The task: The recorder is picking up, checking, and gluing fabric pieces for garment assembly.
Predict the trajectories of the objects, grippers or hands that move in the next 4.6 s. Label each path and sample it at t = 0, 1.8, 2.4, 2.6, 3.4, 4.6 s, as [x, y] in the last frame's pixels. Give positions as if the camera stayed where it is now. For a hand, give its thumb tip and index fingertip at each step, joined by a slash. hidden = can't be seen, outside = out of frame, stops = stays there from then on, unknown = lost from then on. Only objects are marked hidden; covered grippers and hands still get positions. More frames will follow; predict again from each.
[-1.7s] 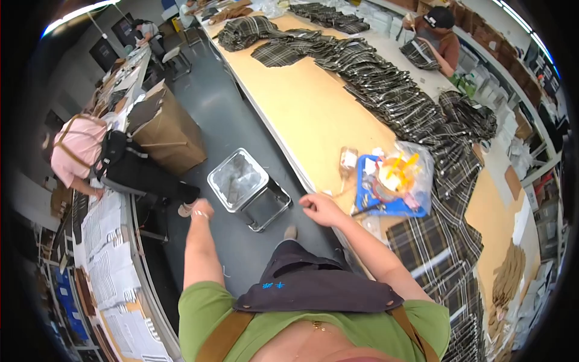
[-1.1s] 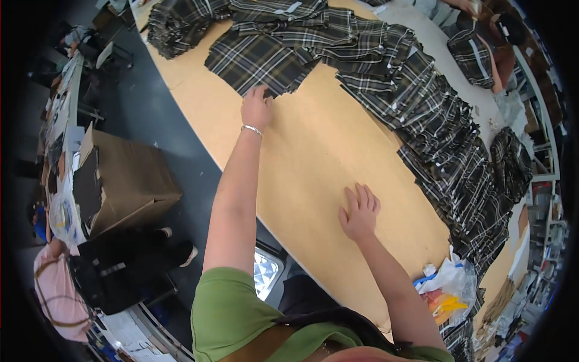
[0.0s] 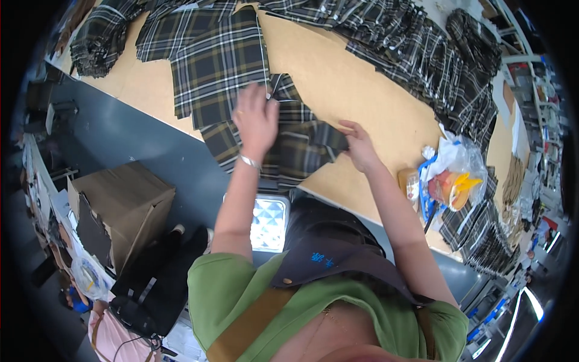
dark plaid fabric piece: [285, 145] [410, 186] [397, 170] [390, 169] [398, 70] [392, 74]
dark plaid fabric piece: [222, 65] [213, 89] [213, 89] [213, 89] [191, 83] [409, 205]
left hand: [276, 103]/[268, 90] [415, 182]/[418, 156] [399, 168]/[402, 147] [394, 162]/[395, 153] [242, 96]/[235, 88] [337, 137]/[336, 128]
right hand: [341, 138]/[341, 124] [435, 167]/[438, 146] [425, 155]/[425, 140] [418, 151]/[420, 143] [492, 53]/[492, 48] [433, 213]/[429, 212]

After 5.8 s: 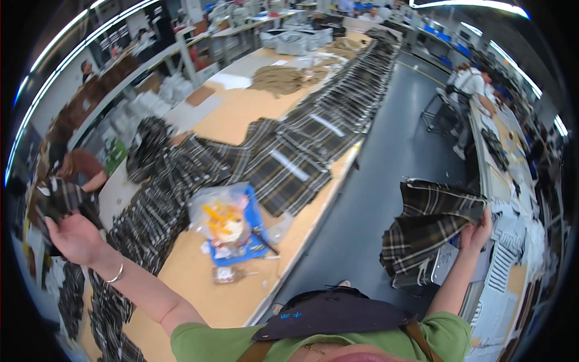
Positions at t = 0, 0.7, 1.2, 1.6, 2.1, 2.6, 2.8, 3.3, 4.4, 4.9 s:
dark plaid fabric piece: [65, 206] [419, 101] [432, 89] [431, 71] [429, 58] [422, 45] [419, 42] [410, 35] [401, 26] [397, 23]
dark plaid fabric piece: [427, 224] [456, 97] [459, 72] [442, 61] [435, 47] [422, 36] [421, 33] [405, 24] [381, 26] [382, 18]
left hand: [49, 219]/[48, 197] [421, 70]/[426, 68] [425, 70]/[428, 73] [425, 66]/[428, 67] [425, 53]/[426, 55] [419, 44]/[421, 45] [417, 41]/[419, 42] [410, 36]/[410, 37] [403, 31]/[402, 32] [397, 23]/[395, 24]
right hand: [486, 207]/[481, 198] [471, 85]/[470, 85] [461, 71]/[460, 72] [447, 56]/[446, 57] [435, 42]/[434, 42] [428, 33]/[427, 34] [423, 28]/[422, 29] [404, 17]/[404, 18] [376, 24]/[375, 24] [386, 22]/[386, 23]

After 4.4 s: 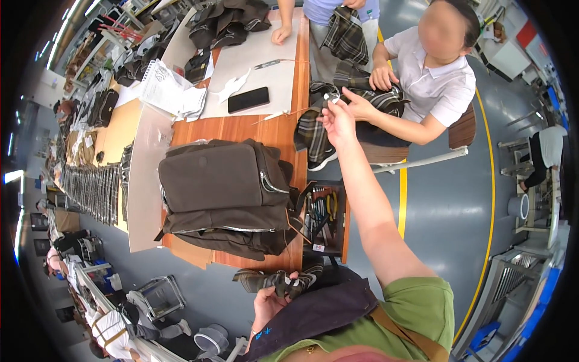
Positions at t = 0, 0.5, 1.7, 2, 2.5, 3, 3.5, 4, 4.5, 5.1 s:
dark plaid fabric piece: [279, 281] [284, 248] [288, 227] [288, 227] [289, 226] [292, 229] [300, 226] [305, 218] [303, 202] [311, 195]
dark plaid fabric piece: [314, 131] [398, 182] stops
left hand: [272, 287]/[286, 273] [288, 253]/[310, 227] [307, 212]/[305, 209] [310, 211]/[306, 210] [310, 211]/[306, 210] [316, 218]/[314, 215] [311, 212]/[307, 207] [301, 173]/[303, 169] [297, 147]/[301, 143] [299, 131]/[305, 130]
right hand: [329, 101]/[331, 98] [340, 151]/[335, 151] [323, 210]/[324, 210] [324, 213]/[325, 211] [325, 209]/[326, 210] [332, 214]/[335, 208] [344, 195]/[340, 190] [319, 169]/[319, 169] [313, 140]/[309, 141] [323, 125]/[318, 127]

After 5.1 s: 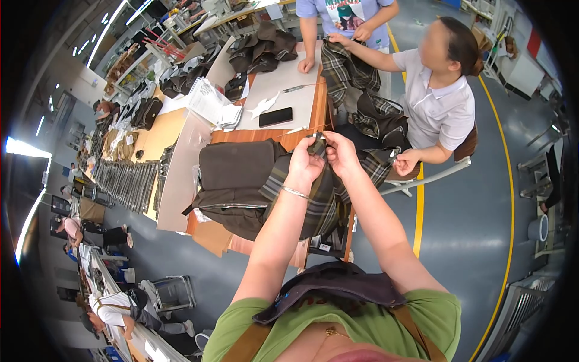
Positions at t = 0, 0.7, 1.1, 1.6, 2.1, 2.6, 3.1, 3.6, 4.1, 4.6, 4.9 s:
dark plaid fabric piece: [318, 190] [320, 196] [320, 196] [321, 192] [322, 194] [324, 220] [327, 250] [295, 250] [253, 292] [230, 314] [225, 316]
left hand: [311, 138]/[316, 138] [315, 140]/[320, 139] [317, 145]/[322, 144] [315, 134]/[320, 134] [318, 141]/[323, 141] [328, 216]/[333, 212] [301, 244]/[302, 231] [293, 246]/[290, 237] [250, 289]/[249, 282] [228, 310]/[226, 302] [223, 312]/[220, 307]
right hand: [329, 133]/[325, 135] [330, 137]/[328, 138] [334, 142]/[330, 141] [334, 138]/[332, 140] [336, 145]/[335, 146] [354, 205]/[351, 200] [341, 222]/[337, 218] [310, 250]/[310, 242] [272, 291]/[267, 290] [250, 318]/[238, 318] [241, 317]/[232, 318]

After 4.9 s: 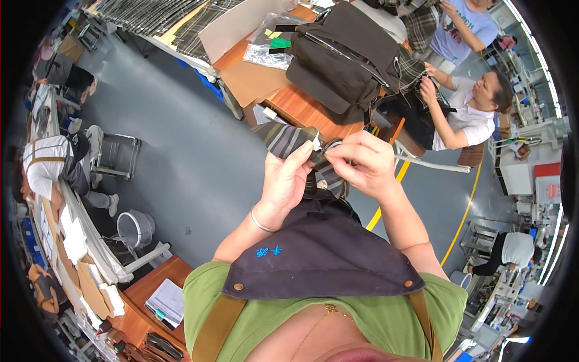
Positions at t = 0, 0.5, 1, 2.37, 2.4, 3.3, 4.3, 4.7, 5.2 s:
dark plaid fabric piece: [306, 152] [296, 152] [285, 158] [332, 150] [334, 148] [355, 136] [352, 134] [349, 133] [343, 138]
left hand: [307, 144]/[306, 135] [299, 144]/[300, 136] [287, 146]/[288, 142] [325, 138]/[323, 132] [326, 137]/[324, 130] [347, 118]/[346, 116] [350, 118]/[346, 114] [347, 118]/[343, 114] [338, 124]/[336, 119]
right hand: [334, 160]/[334, 152] [321, 150]/[321, 148] [311, 148]/[310, 149] [347, 143]/[344, 136] [348, 141]/[345, 134] [368, 127]/[366, 121] [362, 133]/[358, 126] [357, 136]/[353, 127] [349, 144]/[342, 135]

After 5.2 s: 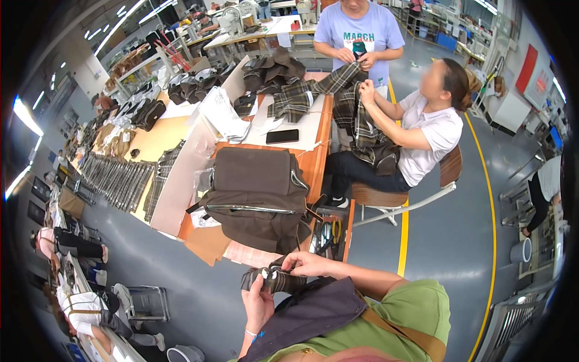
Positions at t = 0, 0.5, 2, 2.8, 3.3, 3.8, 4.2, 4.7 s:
dark plaid fabric piece: [277, 278] [275, 279] [273, 281] [273, 283] [272, 285] [274, 284] [273, 285] [258, 283]
left hand: [259, 277]/[257, 272] [258, 278]/[256, 273] [258, 282]/[256, 277] [258, 284]/[256, 280] [259, 285]/[258, 281] [262, 284]/[261, 281] [259, 285]/[258, 281] [222, 289]/[224, 282]

